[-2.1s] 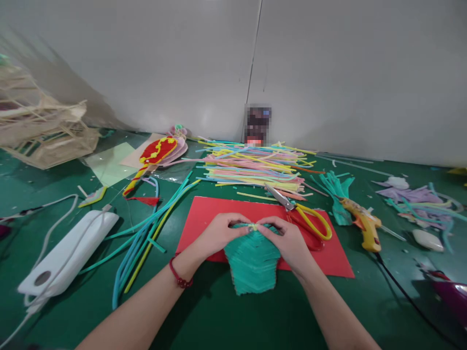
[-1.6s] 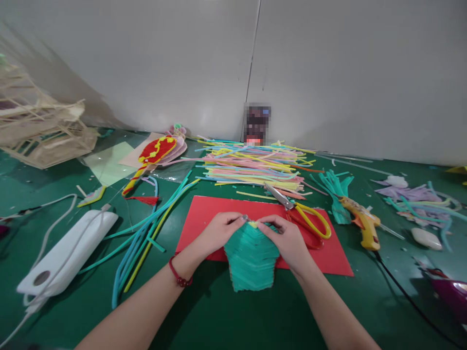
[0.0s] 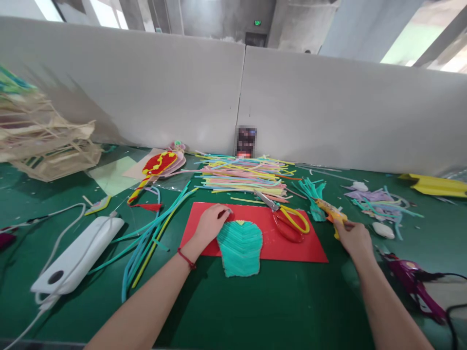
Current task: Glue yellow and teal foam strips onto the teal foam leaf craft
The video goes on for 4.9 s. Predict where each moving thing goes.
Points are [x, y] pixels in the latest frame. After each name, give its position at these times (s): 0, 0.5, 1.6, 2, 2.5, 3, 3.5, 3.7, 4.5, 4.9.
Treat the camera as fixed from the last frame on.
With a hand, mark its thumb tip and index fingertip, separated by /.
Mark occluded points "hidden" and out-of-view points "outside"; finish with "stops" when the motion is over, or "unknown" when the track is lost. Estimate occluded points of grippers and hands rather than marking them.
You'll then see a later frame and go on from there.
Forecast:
small yellow foam piece: [240, 223] [240, 223] [240, 223] [240, 223] [240, 222] [240, 222] [241, 222] [246, 230] [251, 244] [250, 244]
yellow hot glue gun: [336, 216] [355, 215] [346, 204] [354, 200] [315, 199] [273, 206] [275, 209] [275, 209] [271, 213] [272, 213]
bunch of teal foam strips: [314, 197] [314, 197] [314, 202] [307, 186] stops
left hand: [228, 211]/[231, 217] [226, 210]/[230, 214] [324, 244]/[319, 239] [332, 229]/[330, 223] [255, 236]/[261, 231] [239, 229]/[241, 227] [236, 222]/[237, 225] [242, 229]/[241, 233] [244, 244]/[244, 247] [244, 244]/[244, 247]
right hand: [336, 220]/[340, 224] [354, 220]/[353, 223] [344, 209]/[337, 221] [347, 207]/[342, 216] [297, 209]/[314, 207] [265, 219]/[280, 212] [270, 223]/[282, 214] [272, 223]/[281, 213] [273, 225]/[277, 214] [275, 227]/[279, 215]

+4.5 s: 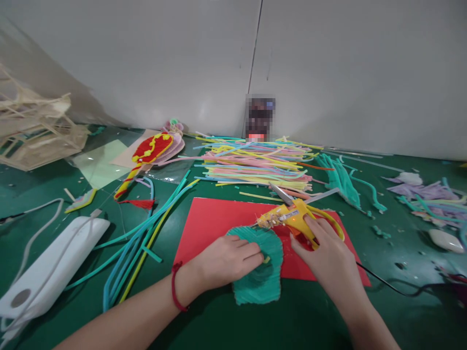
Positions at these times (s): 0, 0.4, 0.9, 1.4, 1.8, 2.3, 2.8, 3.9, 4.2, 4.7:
small yellow foam piece: [266, 260] [266, 260] [266, 260] [266, 260] [266, 260] [261, 243] [249, 226] [256, 231] stops
yellow hot glue gun: [293, 217] [295, 218] [296, 219] [298, 217] [299, 217] [331, 208] [335, 212] [340, 214] stops
left hand: [257, 258]/[257, 260] [257, 258]/[257, 260] [257, 258]/[256, 260] [257, 258]/[255, 260] [258, 259]/[256, 261] [257, 245]/[254, 245] [241, 223]/[241, 227] [252, 228]/[251, 231] [251, 226]/[250, 229] [250, 225]/[249, 226]
right hand: [295, 231]/[300, 216] [298, 234]/[303, 218] [300, 237]/[305, 220] [302, 235]/[309, 219] [302, 234]/[308, 218] [321, 220]/[331, 216] [330, 215]/[348, 213] [269, 223]/[266, 225] stops

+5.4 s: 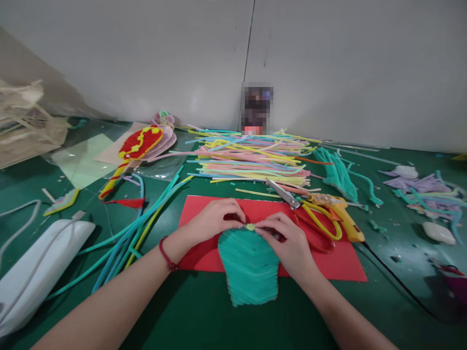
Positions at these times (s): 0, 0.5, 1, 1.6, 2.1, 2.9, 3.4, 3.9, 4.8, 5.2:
left hand: [244, 226]/[246, 225] [245, 224]/[246, 225] [245, 223]/[247, 224] [274, 282]/[266, 249] [271, 284]/[256, 246] [267, 278]/[254, 242] [267, 276]/[253, 236] [267, 276]/[252, 236] [263, 270]/[254, 239] [269, 280]/[258, 240]
right hand: [258, 227]/[255, 228] [256, 228]/[255, 230] [258, 228]/[256, 229] [270, 223]/[264, 224] [265, 227]/[260, 228] stops

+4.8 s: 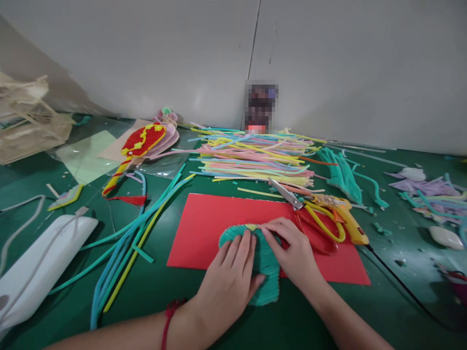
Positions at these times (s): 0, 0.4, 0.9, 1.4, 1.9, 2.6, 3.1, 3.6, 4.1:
teal foam leaf craft: [257, 262] [259, 261] [260, 262] [259, 262] [259, 262] [259, 262] [257, 262] [257, 262] [264, 271]
left hand: [265, 271]/[255, 239] [270, 280]/[259, 240] [269, 280]/[260, 239] [271, 284]/[263, 240] [272, 290]/[260, 245] [273, 288]/[258, 242] [271, 280]/[257, 233] [268, 275]/[256, 233] [265, 264]/[260, 231]
right hand: [265, 229]/[260, 230] [265, 229]/[260, 230] [266, 228]/[260, 230] [266, 228]/[261, 230] [265, 229]/[259, 231] [261, 233]/[251, 225] [266, 232]/[254, 222] [264, 233]/[253, 224] [272, 225]/[265, 214]

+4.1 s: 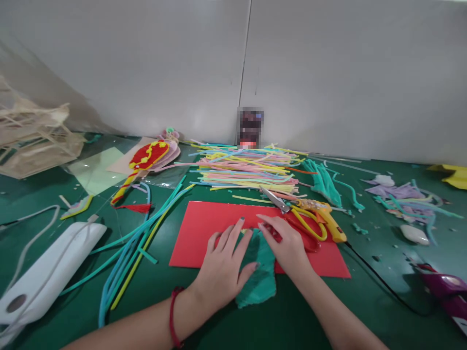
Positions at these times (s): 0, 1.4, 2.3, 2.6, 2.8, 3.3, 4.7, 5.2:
teal foam leaf craft: [255, 266] [242, 252] [242, 252] [241, 252] [243, 252] [246, 259] [241, 276] [240, 279]
long pale yellow foam strip: [252, 199] [252, 199] [315, 143] [283, 250] [282, 257] [283, 254] [283, 272] [283, 274]
left hand: [256, 260]/[252, 232] [231, 221]/[233, 208] [229, 219]/[233, 211] [227, 219]/[230, 211] [229, 220]/[232, 214] [233, 224]/[235, 219] [241, 238]/[243, 239] [242, 240]/[244, 240]
right hand: [262, 226]/[256, 218] [268, 206]/[262, 206] [277, 171]/[274, 171] [264, 212]/[264, 227] [261, 219]/[257, 230] [266, 217]/[263, 228] [251, 240]/[243, 243] [251, 242]/[243, 247]

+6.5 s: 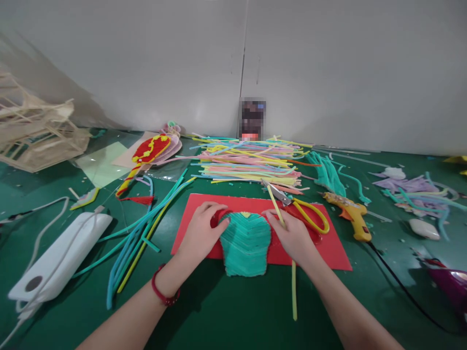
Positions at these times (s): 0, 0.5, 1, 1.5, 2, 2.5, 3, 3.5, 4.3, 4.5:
long pale yellow foam strip: [293, 251] [296, 248] [294, 252] [293, 250] [291, 209] [268, 237] [276, 221] [281, 227] [289, 260] [288, 259]
left hand: [228, 219]/[229, 210] [231, 229]/[236, 213] [230, 227]/[238, 214] [227, 221]/[238, 217] [227, 215]/[235, 210] [241, 233]/[249, 237] [245, 233]/[254, 234] [239, 225]/[243, 225] [235, 235]/[240, 224] [237, 244]/[245, 232]
right hand: [267, 213]/[262, 215] [271, 212]/[267, 215] [261, 221]/[262, 222] [273, 210]/[262, 216] [295, 219]/[287, 210] [264, 235]/[254, 226] [261, 230]/[253, 225] [264, 231]/[255, 227] [256, 232]/[257, 240] [256, 231]/[258, 241]

